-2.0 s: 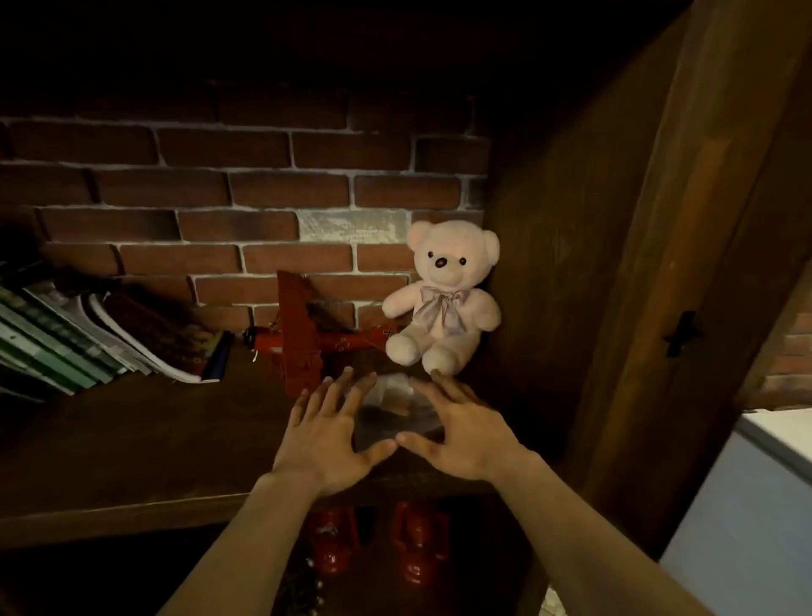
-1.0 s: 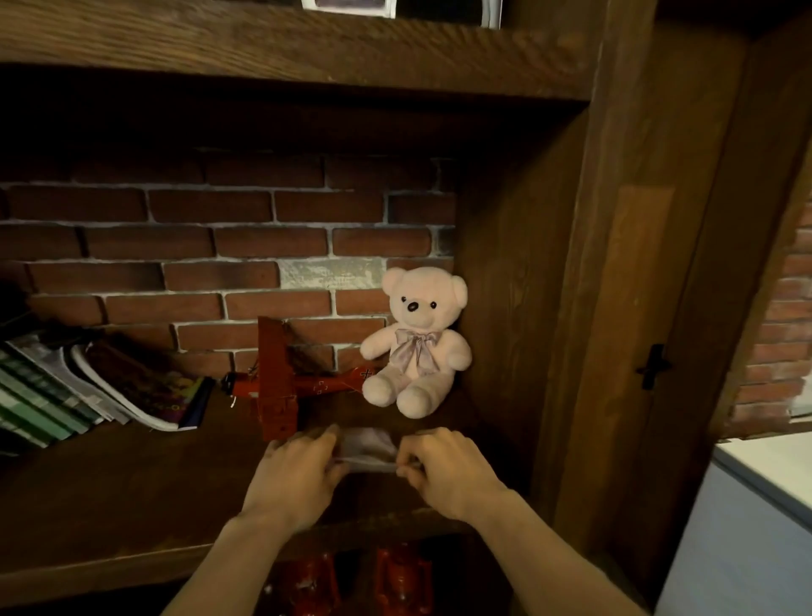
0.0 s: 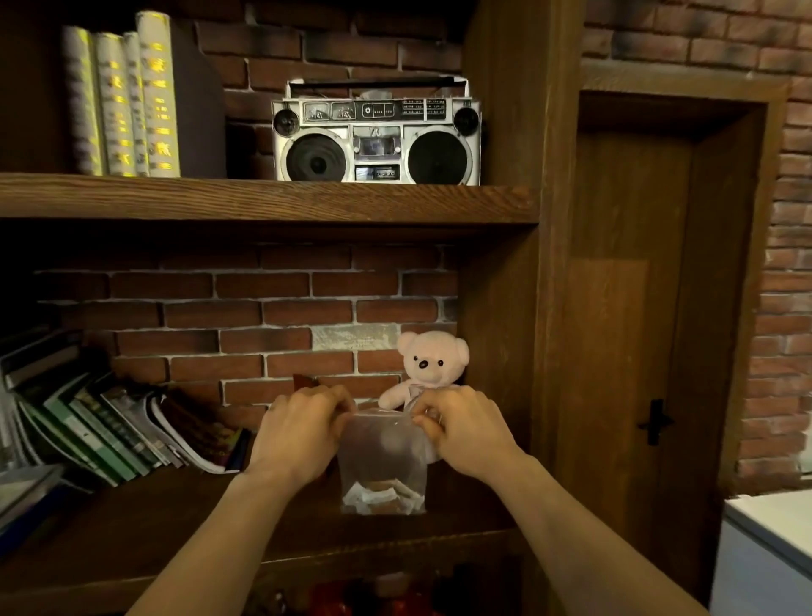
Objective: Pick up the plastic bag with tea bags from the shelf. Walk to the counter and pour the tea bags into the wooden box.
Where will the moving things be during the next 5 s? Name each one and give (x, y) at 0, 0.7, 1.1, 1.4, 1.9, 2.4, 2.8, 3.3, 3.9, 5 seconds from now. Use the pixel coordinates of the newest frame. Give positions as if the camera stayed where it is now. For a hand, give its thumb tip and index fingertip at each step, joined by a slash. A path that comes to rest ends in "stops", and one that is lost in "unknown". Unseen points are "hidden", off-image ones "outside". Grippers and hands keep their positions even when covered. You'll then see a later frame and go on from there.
clear plastic zip bag: (383, 462) (396, 497) (472, 546) (689, 609) hidden hidden hidden hidden hidden hidden
bunch of orange and white tea bags: (383, 498) (396, 539) (470, 598) outside hidden hidden hidden hidden hidden hidden
left hand: (351, 410)/(354, 410) (360, 436)/(364, 436) (434, 466)/(439, 465) (628, 497)/(633, 497) unknown
right hand: (416, 412)/(410, 411) (430, 440)/(424, 442) (514, 481)/(504, 482) (766, 555)/(734, 544) unknown

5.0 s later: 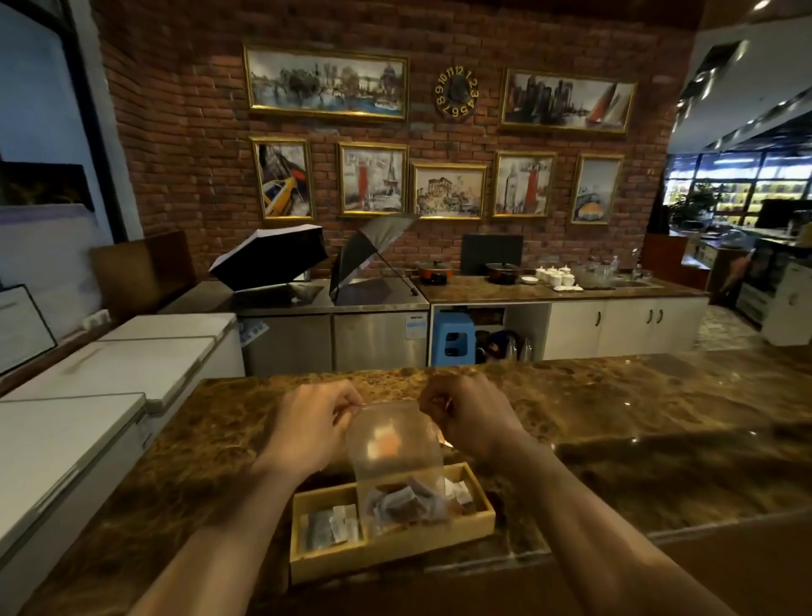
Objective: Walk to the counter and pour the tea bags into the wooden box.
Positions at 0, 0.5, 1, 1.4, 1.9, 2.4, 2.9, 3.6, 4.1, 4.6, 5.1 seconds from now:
clear plastic zip bag: (397, 467) (423, 420) (416, 421) (413, 420) (408, 428) (411, 424) (403, 414) (393, 402) (405, 355) (402, 373) (399, 430)
bunch of orange and white tea bags: (406, 503) (419, 457) (405, 465) (405, 466) (400, 477) (405, 475) (394, 470) (369, 452) (422, 395) (432, 390) (413, 410)
left hand: (358, 410)/(367, 401) (402, 389)/(407, 373) (412, 387)/(418, 383) (415, 389)/(417, 381) (405, 389)/(408, 385) (409, 391)/(412, 387) (383, 380)/(382, 381) (379, 353)/(382, 359) (367, 327)/(375, 330) (345, 352)/(361, 362) (408, 386)/(401, 352)
right hand: (426, 405)/(416, 403) (431, 380)/(425, 383) (418, 367)/(422, 378) (414, 375)/(412, 379) (409, 374)/(406, 380) (416, 372)/(410, 385) (430, 378)/(421, 385) (437, 376)/(432, 392) (439, 360)/(416, 382) (437, 381)/(433, 375) (425, 401)/(416, 383)

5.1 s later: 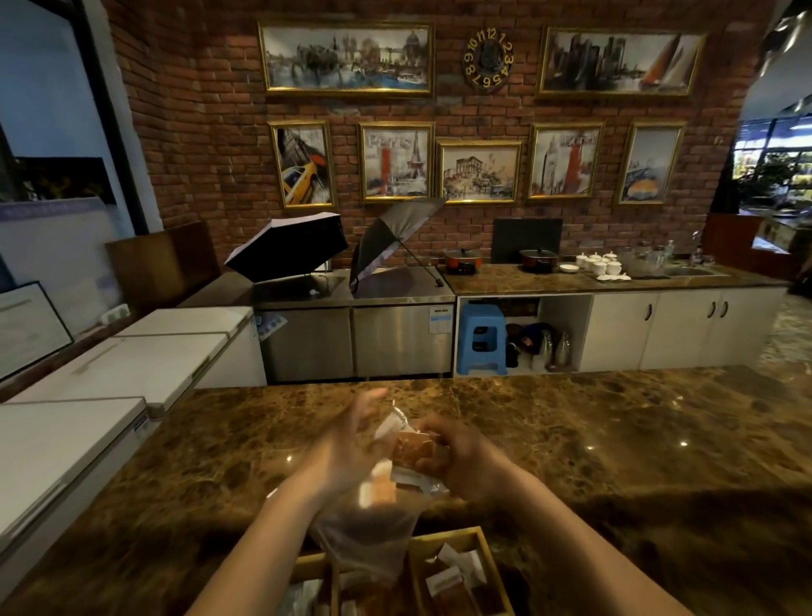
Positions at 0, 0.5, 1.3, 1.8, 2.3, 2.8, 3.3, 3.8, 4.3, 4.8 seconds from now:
clear plastic zip bag: (381, 502) (387, 509) (388, 527) (405, 504) (451, 500) (445, 451) (481, 447) (560, 489) (601, 543) (596, 556)
bunch of orange and white tea bags: (412, 451) (391, 475) (387, 528) (382, 587) stops
left hand: (395, 438)/(389, 388) (368, 469)/(368, 459) (366, 472)/(363, 474) (383, 450)/(383, 453) (432, 461)/(431, 454) (440, 504)/(420, 435) (458, 463)/(431, 424) (552, 487)/(529, 465) (620, 576)/(596, 513) outside/(592, 574)
right hand: (419, 459)/(409, 432) (407, 480)/(400, 447) (402, 476)/(403, 473) (423, 451)/(422, 446) (467, 458)/(469, 451) (487, 410)/(493, 411) (568, 429)/(569, 418) (646, 490)/(663, 487) (685, 550)/(696, 522) (651, 597)/(642, 564)

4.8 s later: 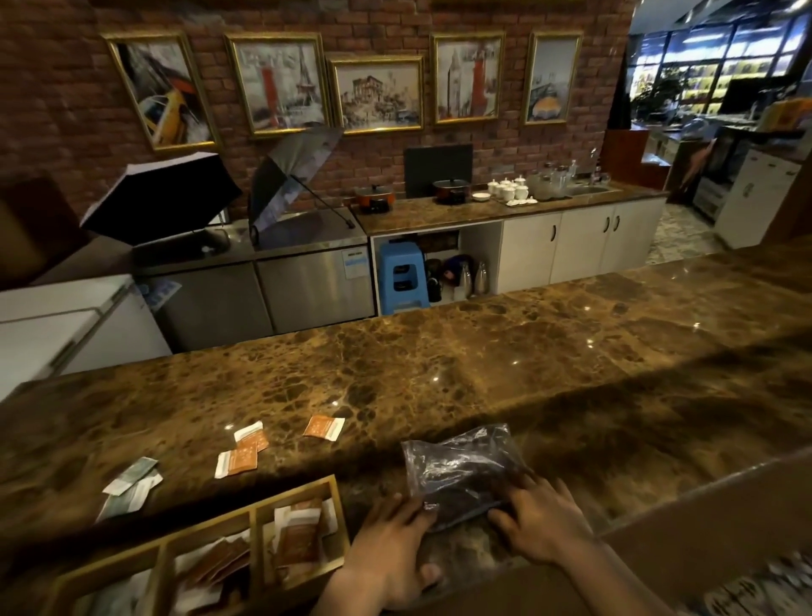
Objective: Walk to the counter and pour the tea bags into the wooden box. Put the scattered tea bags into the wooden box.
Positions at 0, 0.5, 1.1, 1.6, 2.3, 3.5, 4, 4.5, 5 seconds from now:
clear plastic zip bag: (464, 472) (494, 462) stops
pair of orange tea bags: (242, 451) (242, 451) (242, 451) (242, 451) (248, 447) (226, 434) (228, 530) (241, 552) (231, 553)
orange tea bag: (324, 427) (324, 427) (324, 427) (324, 427) (310, 423) (303, 428) (286, 508) (281, 539) (285, 529)
left hand: (444, 560)/(438, 497) (292, 491)/(294, 452) (196, 593)/(226, 549) (181, 524)/(195, 496) (238, 457)/(240, 447) (225, 438)/(206, 412) (219, 540)/(197, 504) (215, 556)/(214, 538) (174, 505)/(170, 507)
right hand: (487, 507)/(488, 476) (369, 484)/(360, 452) (283, 563)/(267, 563) (276, 489)/(275, 481) (312, 433)/(308, 417) (300, 436)/(300, 406) (298, 497)/(288, 490) (290, 520)/(282, 509) (248, 468)/(246, 462)

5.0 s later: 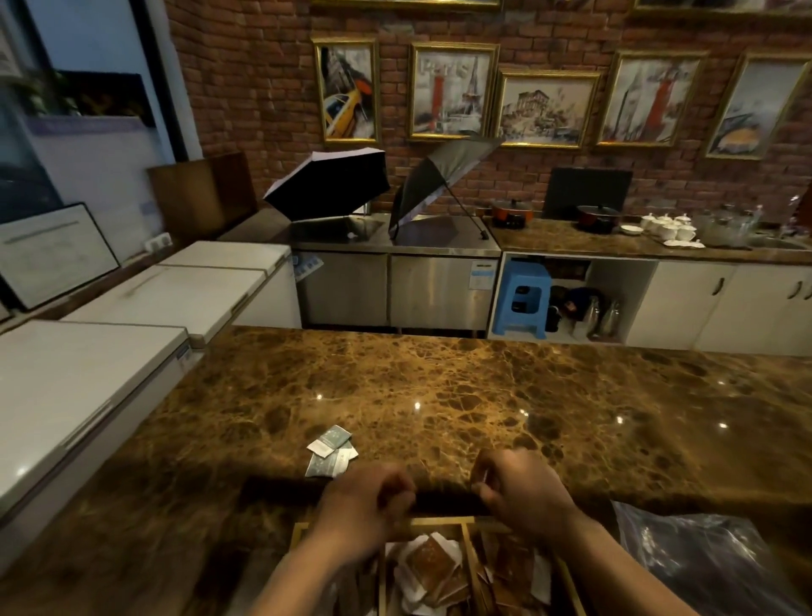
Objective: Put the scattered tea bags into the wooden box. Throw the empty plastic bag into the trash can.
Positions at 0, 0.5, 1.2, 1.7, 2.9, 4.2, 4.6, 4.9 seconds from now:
grey-green tea bag: (330, 441) (332, 437) (270, 448) (258, 452) (337, 545) hidden hidden hidden
grey-green tea bags: (331, 461) (331, 461) (312, 469) (320, 453) (378, 492) hidden hidden hidden
left hand: (413, 497)/(414, 498) (330, 454)/(335, 431) (270, 456)/(255, 443) (263, 459)/(252, 445) (323, 539)/(328, 515) (461, 484)/(453, 438) (658, 503)/(632, 451) outside/(679, 507)
right hand: (473, 480)/(467, 472) (410, 464)/(405, 459) (312, 462)/(305, 440) (311, 450)/(324, 442) (377, 486)/(370, 471) (590, 498)/(583, 489) (750, 539)/(737, 493) (785, 603)/(743, 521)

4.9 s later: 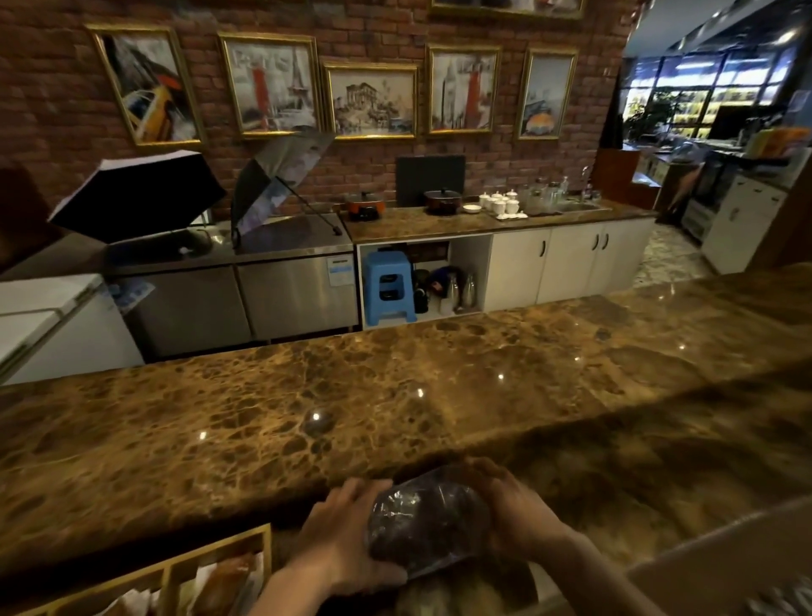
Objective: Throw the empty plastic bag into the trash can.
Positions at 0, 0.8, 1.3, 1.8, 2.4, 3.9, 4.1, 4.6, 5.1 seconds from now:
clear plastic zip bag: (428, 521) (402, 419) (389, 313) (303, 317) outside hidden hidden hidden outside
left hand: (408, 571)/(393, 474) (381, 440)/(378, 384) (363, 346)/(350, 288) (273, 356)/(260, 298) outside unknown
right hand: (450, 538)/(449, 468) (450, 412)/(444, 394) (437, 314)/(438, 296) (356, 314)/(355, 297) outside unknown

